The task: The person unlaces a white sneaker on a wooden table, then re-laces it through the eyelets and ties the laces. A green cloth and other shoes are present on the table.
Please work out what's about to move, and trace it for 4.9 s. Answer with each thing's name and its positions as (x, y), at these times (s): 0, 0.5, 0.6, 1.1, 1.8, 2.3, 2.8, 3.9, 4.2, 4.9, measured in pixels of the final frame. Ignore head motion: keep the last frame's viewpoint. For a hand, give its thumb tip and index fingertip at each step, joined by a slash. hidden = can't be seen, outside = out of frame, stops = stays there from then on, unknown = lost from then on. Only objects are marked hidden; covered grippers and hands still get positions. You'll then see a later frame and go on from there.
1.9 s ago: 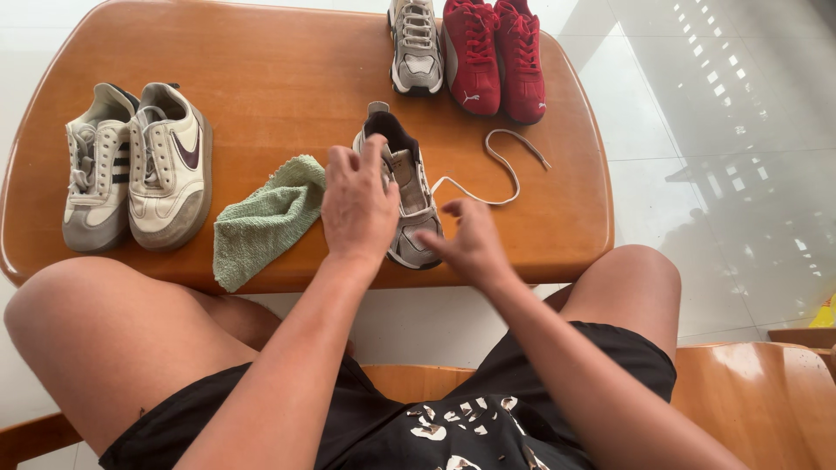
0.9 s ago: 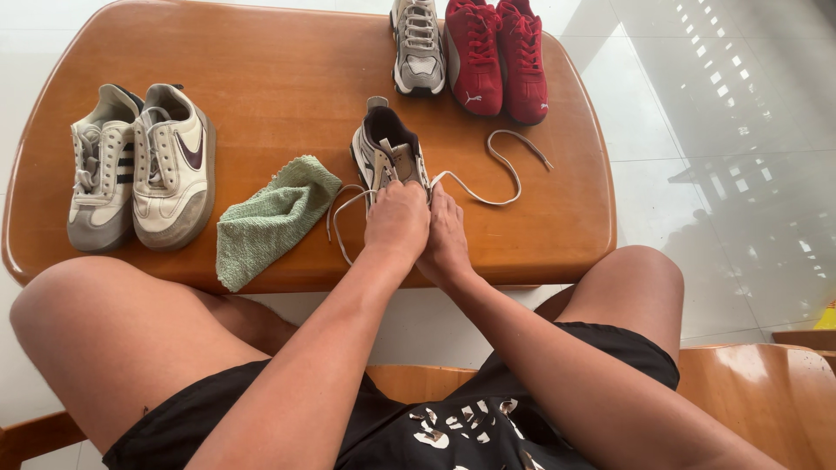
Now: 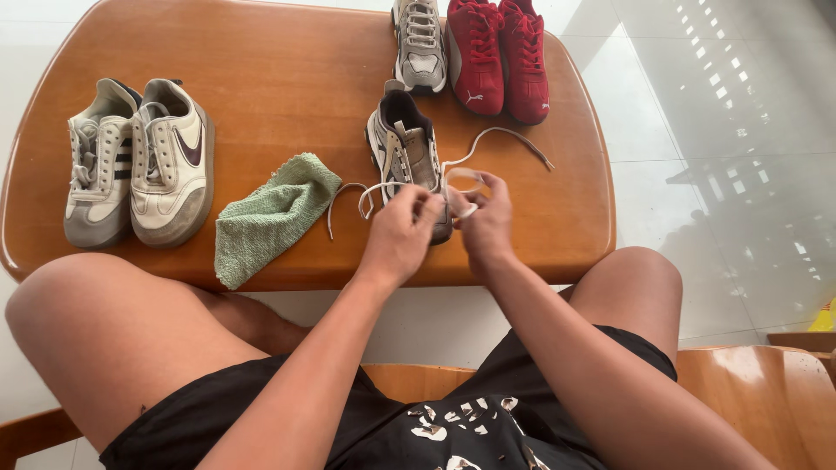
white shoelace: (447, 174) (440, 189) (441, 184) (440, 178) (452, 197) stops
left hand: (439, 200)/(431, 207) (405, 181)/(415, 166) (411, 171)/(425, 156) (408, 178)/(429, 153) (407, 174)/(424, 160) (402, 184)/(422, 169) (406, 183)/(419, 171) (405, 183)/(417, 168) (407, 181)/(417, 170) (414, 198)/(417, 191)
right hand: (453, 188)/(474, 175) (423, 206)/(434, 186) (418, 210)/(424, 193) (422, 200)/(429, 195) (467, 213)/(478, 204) (437, 211)/(446, 207) (440, 214)/(453, 203) (411, 207)/(425, 196) (427, 214)/(437, 211) (427, 217)/(443, 217)

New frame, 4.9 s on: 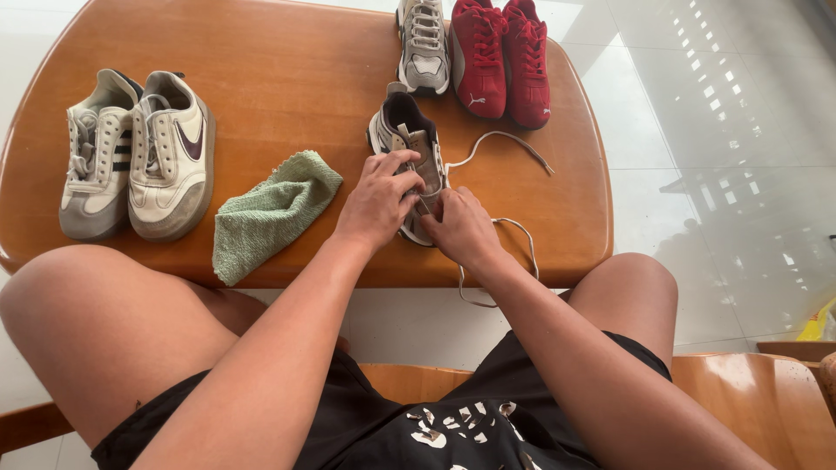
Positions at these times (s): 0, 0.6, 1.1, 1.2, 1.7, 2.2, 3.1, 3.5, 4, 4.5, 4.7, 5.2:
right hand: (426, 219)/(442, 219) (425, 219)/(438, 214) (426, 219)/(440, 216) (421, 222)/(441, 203) (422, 207)/(435, 203) (425, 205)/(437, 199) (427, 192)/(426, 198) (428, 202)/(433, 202) (422, 199)/(429, 200) (423, 203)/(432, 204) (420, 199)/(429, 198) (423, 199)/(429, 196)

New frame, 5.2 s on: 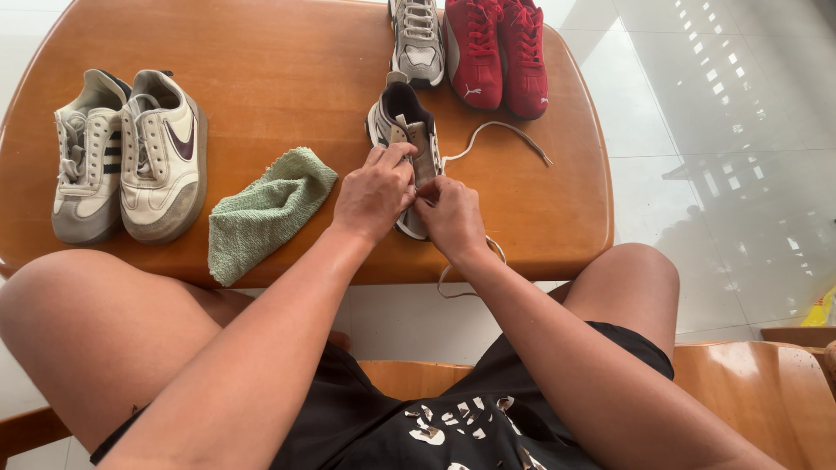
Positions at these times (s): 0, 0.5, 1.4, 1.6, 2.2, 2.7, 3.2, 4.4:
left hand: (411, 188)/(404, 181) (405, 178)/(402, 167) (418, 201)/(403, 200) stops
right hand: (415, 196)/(422, 194) (412, 194)/(421, 196) (421, 179)/(422, 176) (410, 181)/(419, 180) (414, 184)/(418, 182) (410, 187)/(416, 182) (415, 188)/(419, 181) (415, 192)/(419, 186)

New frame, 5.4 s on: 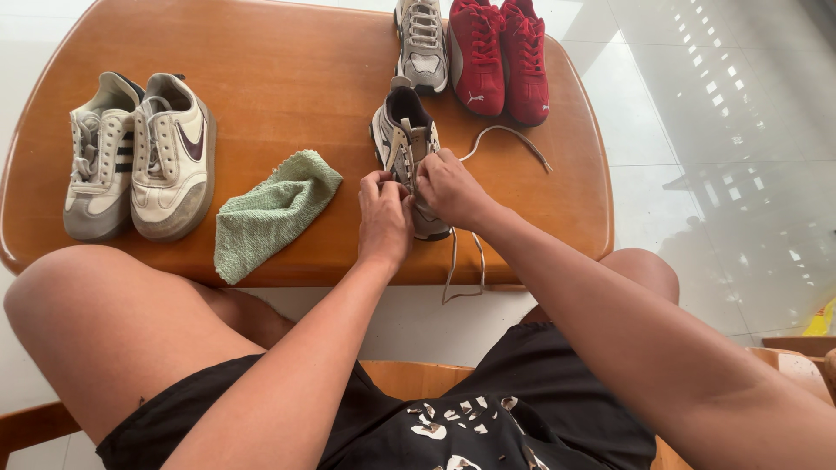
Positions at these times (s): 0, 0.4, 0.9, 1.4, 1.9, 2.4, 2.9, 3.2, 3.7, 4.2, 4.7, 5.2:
white shoelace: (443, 197) (442, 197) (442, 197) (442, 196) (440, 196) (438, 195) (434, 195) (432, 195) stops
right hand: (419, 178)/(422, 173) (414, 186)/(416, 184) (417, 192)/(422, 191) (419, 197)/(423, 181) (419, 189)/(421, 182) (417, 191)/(418, 183) (418, 192)/(421, 185) (419, 194)/(422, 184) (415, 191)/(417, 186) (413, 200)/(421, 195) (415, 192)/(421, 189) (420, 192)/(424, 183)

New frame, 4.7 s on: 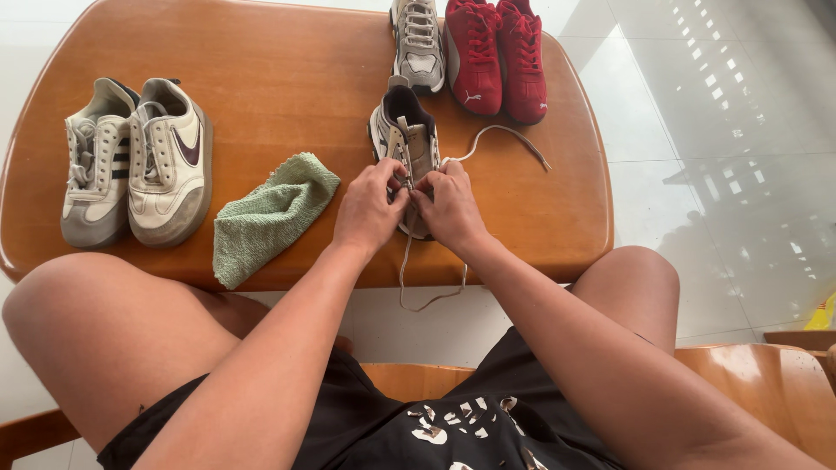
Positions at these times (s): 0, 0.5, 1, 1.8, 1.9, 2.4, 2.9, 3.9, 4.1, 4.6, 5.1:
white and grey mesh sneaker: (406, 159) (410, 159) (411, 161) (407, 160) (398, 161) (387, 168) (392, 169) (385, 177) stops
white shoelace: (422, 197) (424, 197) (425, 199) (425, 198) (434, 198) (437, 190) (470, 193) (449, 192) (450, 190) (441, 174) (470, 184)
left hand: (404, 190)/(404, 182) (407, 186)/(405, 181) (410, 188)/(405, 176) (405, 188)/(411, 172) (403, 192)/(406, 179) (410, 186)/(412, 180) (416, 185)/(409, 176) (417, 169)/(409, 151) (413, 173)/(416, 146) (389, 106)/(365, 125) (412, 193)/(403, 144)
right hand: (414, 195)/(419, 191) (418, 194)/(422, 186) (418, 194)/(423, 187) (413, 200)/(423, 188) (419, 192)/(424, 185) (428, 191)/(434, 188) (475, 164)/(476, 159) (435, 174)/(442, 170) (435, 174)/(442, 171) (440, 167)/(445, 168) (475, 158)/(474, 161)

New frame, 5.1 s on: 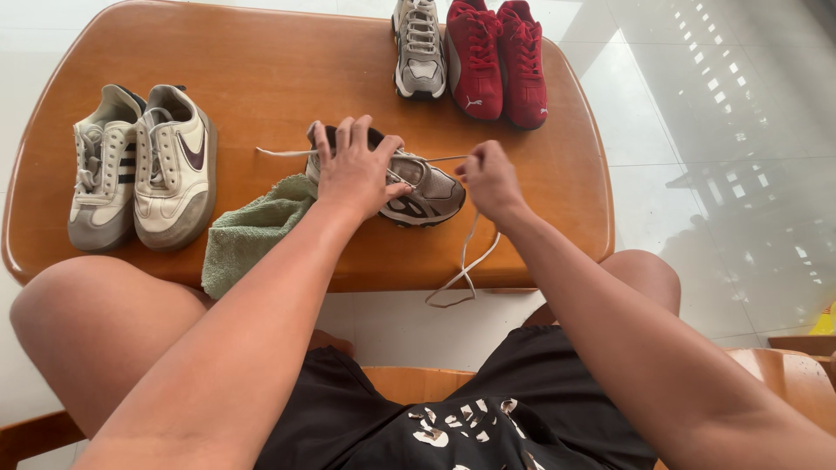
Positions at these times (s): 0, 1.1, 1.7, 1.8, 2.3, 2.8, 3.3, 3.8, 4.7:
white shoelace: (468, 183) (473, 223) (492, 241) (492, 241) (479, 223) (478, 218) (464, 222) (468, 224) (459, 227)
left hand: (409, 192)/(399, 144) (405, 189)/(395, 143) (404, 189)/(394, 144) (405, 188)/(395, 144) (405, 189)/(394, 145) (404, 190)/(394, 146) (405, 190)/(395, 145) (405, 191)/(395, 146) (433, 176)/(408, 131)
right hand: (472, 157)/(471, 160) (438, 174)/(443, 163) (446, 166)/(457, 144) (427, 171)/(432, 165) (456, 154)/(453, 160) (465, 148)/(460, 153) (423, 159)/(429, 157) (417, 163)/(428, 159) (466, 112)/(458, 120)

